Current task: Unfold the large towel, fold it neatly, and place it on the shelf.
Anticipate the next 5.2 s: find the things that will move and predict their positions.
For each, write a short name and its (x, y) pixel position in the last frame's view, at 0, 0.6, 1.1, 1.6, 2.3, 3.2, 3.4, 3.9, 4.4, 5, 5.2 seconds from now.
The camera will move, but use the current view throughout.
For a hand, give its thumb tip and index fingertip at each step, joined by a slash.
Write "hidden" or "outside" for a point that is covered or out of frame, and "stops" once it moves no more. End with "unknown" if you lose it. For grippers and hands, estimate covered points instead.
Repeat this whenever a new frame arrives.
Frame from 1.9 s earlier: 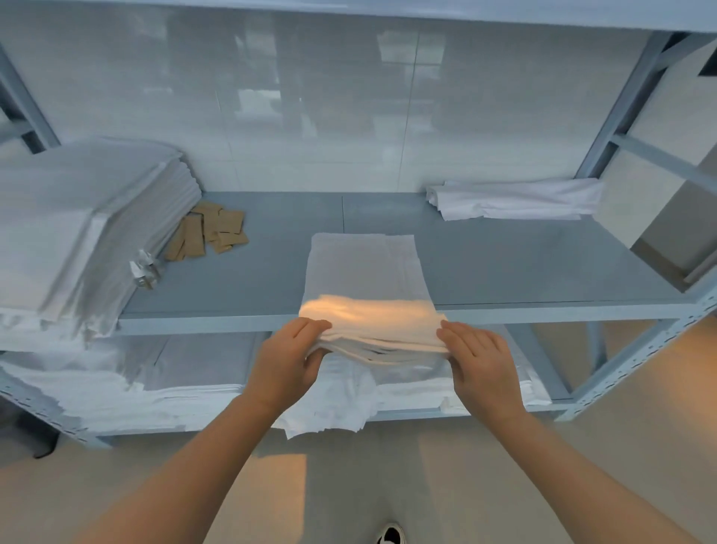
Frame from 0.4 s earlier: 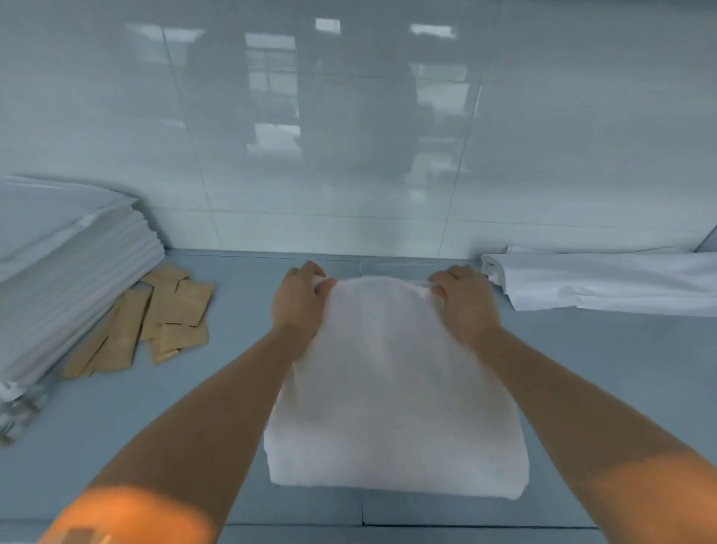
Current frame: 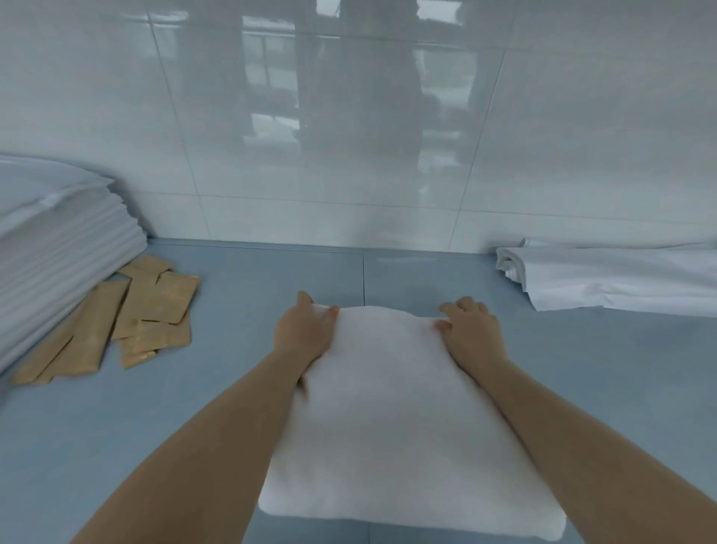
thick white folded towel: (398, 409) (424, 501) (423, 501) (415, 502) (416, 503) (398, 421) (400, 419) (391, 414) (384, 403) (390, 394) (391, 393)
left hand: (331, 305)/(310, 309) (298, 372)/(289, 388) (426, 449)/(401, 397) (399, 461)/(375, 400) (391, 431)/(354, 378) outside/(373, 461) (384, 511)/(376, 438) (372, 471)/(363, 404) (404, 465)/(372, 421) (356, 489)/(370, 404) (352, 494)/(366, 411)
right hand: (441, 319)/(443, 309) (483, 375)/(497, 377) (440, 379)/(439, 339) (415, 425)/(414, 381) outside outside/(403, 483) (390, 492)/(383, 434) (432, 451)/(433, 397) (434, 405)/(438, 369) outside/(446, 432) (467, 518)/(463, 430)

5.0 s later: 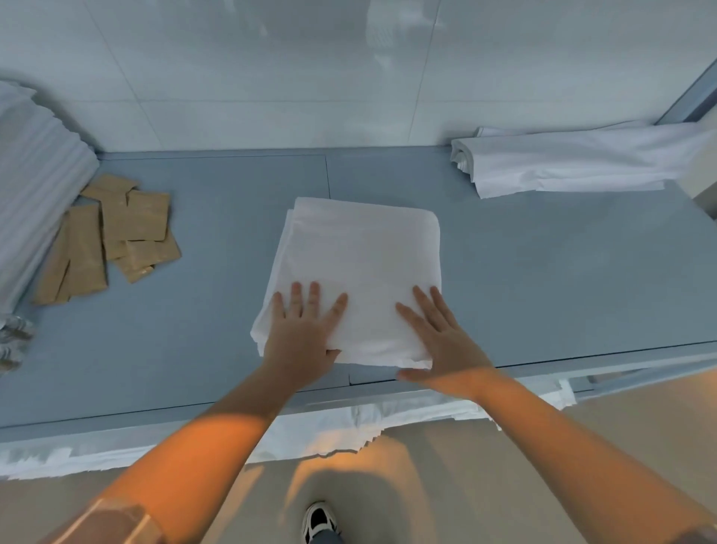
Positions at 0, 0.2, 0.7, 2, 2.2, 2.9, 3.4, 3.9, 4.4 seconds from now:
thick white folded towel: (356, 280) (358, 280) (357, 282) (362, 288) (364, 288) (367, 296) (364, 304) (370, 306) (370, 291)
left hand: (337, 344)/(342, 289) (335, 347)/(340, 294) (317, 347)/(346, 298) (314, 272)/(301, 243) (370, 303)/(329, 280) (343, 287)/(314, 261) (354, 288)/(316, 264) (356, 287)/(336, 251) (361, 320)/(325, 300)
right hand: (395, 365)/(398, 301) (412, 350)/(410, 299) (434, 352)/(412, 297) (383, 343)/(392, 308) (402, 324)/(398, 317) (373, 293)/(370, 263) (414, 250)/(419, 230) (417, 270)/(421, 244) (364, 318)/(352, 289)

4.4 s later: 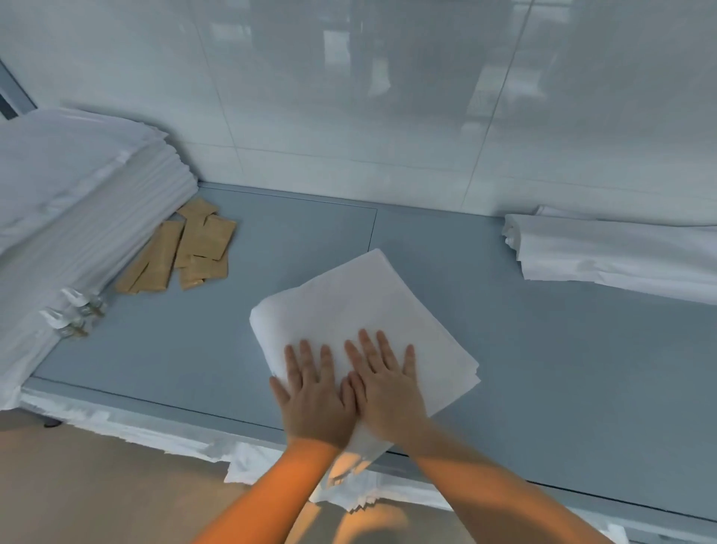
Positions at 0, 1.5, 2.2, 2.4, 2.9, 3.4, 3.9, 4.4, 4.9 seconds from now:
thick white folded towel: (358, 350) (415, 365) (610, 405) (666, 417) outside outside outside stops
thin white cloth sheet: (616, 254) (616, 254) (616, 254) (616, 254) (616, 254) (616, 254) (616, 254) (616, 254) (639, 254)
left hand: (346, 376)/(323, 346) (388, 376)/(368, 335) (708, 468)/(632, 400) outside/(707, 416) outside outside outside/(685, 404) (606, 370)/(576, 338) (584, 276)/(573, 239)
right hand: (353, 374)/(352, 342) (452, 403)/(471, 369) outside outside outside outside outside (626, 377)/(626, 345) (620, 288)/(644, 260)

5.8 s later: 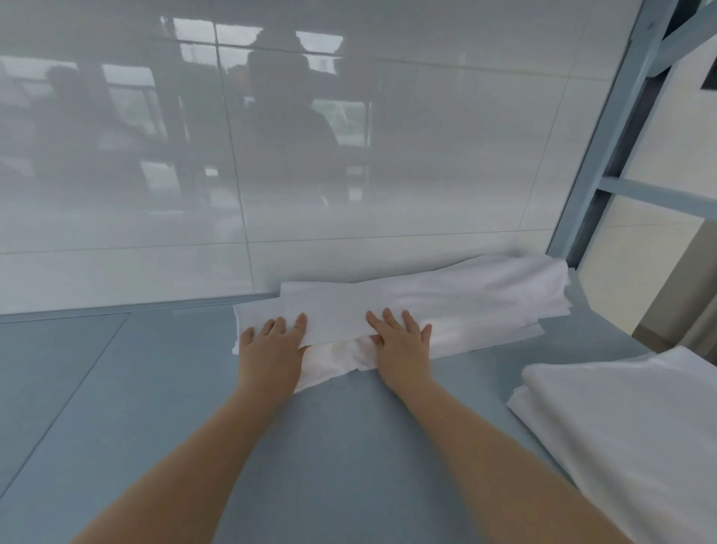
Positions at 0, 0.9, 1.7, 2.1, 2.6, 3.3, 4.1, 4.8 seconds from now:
thin white cloth sheet: (409, 314) (226, 463) outside outside outside outside outside outside
left hand: (296, 337)/(299, 306) outside outside outside unknown
right hand: (379, 331)/(368, 308) outside/(119, 496) outside outside/(249, 492) outside unknown

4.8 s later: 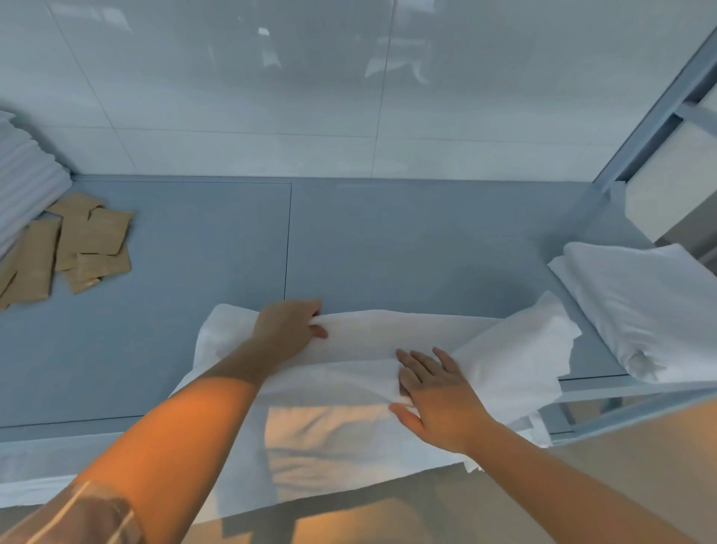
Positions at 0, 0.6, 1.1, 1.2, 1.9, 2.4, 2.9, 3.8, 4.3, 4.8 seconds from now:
thin white cloth sheet: (370, 398) (352, 385) (348, 394) (349, 397) (407, 450) outside outside (355, 329) (348, 343) (348, 352)
left hand: (327, 326)/(313, 320) (293, 301)/(284, 299) (265, 330)/(250, 320) (268, 318)/(249, 311) (183, 239)/(144, 257) unknown
right hand: (401, 409)/(409, 387) (408, 307)/(415, 302) (416, 288)/(417, 284) (410, 291)/(425, 286) (547, 261)/(602, 244) outside outside (428, 210)/(440, 212) (414, 237)/(425, 235) (332, 270)/(331, 251)

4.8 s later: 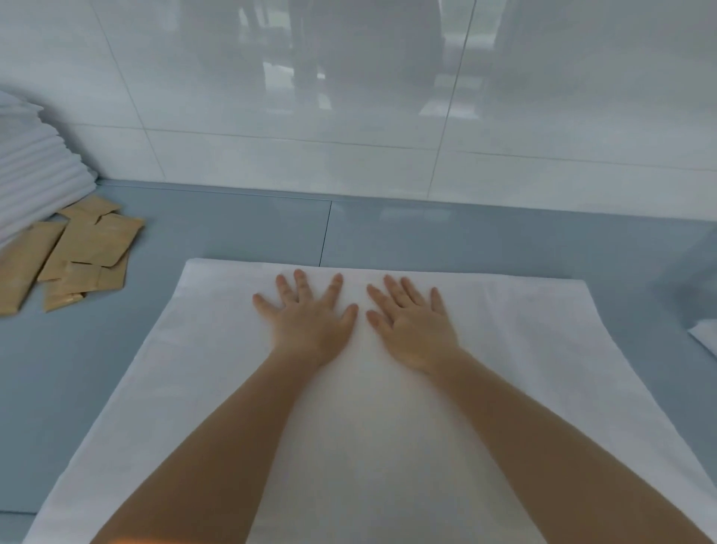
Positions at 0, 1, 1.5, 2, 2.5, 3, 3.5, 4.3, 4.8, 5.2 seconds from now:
thin white cloth sheet: (387, 432) (372, 444) (377, 447) (371, 352) (361, 341) (373, 357) (378, 382) (392, 391) (387, 389) (385, 386)
left hand: (354, 301)/(335, 270) (289, 345)/(279, 302) (310, 364)/(293, 316) (329, 275)/(314, 246) (327, 258)/(311, 233) (378, 310)/(381, 291) (207, 325)/(192, 305) (315, 438)/(292, 383) (258, 449)/(239, 389) (256, 447)/(235, 388)
right hand: (374, 309)/(374, 283) (374, 318)/(380, 289) (394, 369)/(405, 329) (390, 281)/(401, 256) (384, 274)/(392, 250) (377, 304)/(374, 280) (539, 338)/(548, 315) (502, 423)/(507, 382) (464, 420)/(473, 376) (376, 405)/(393, 358)

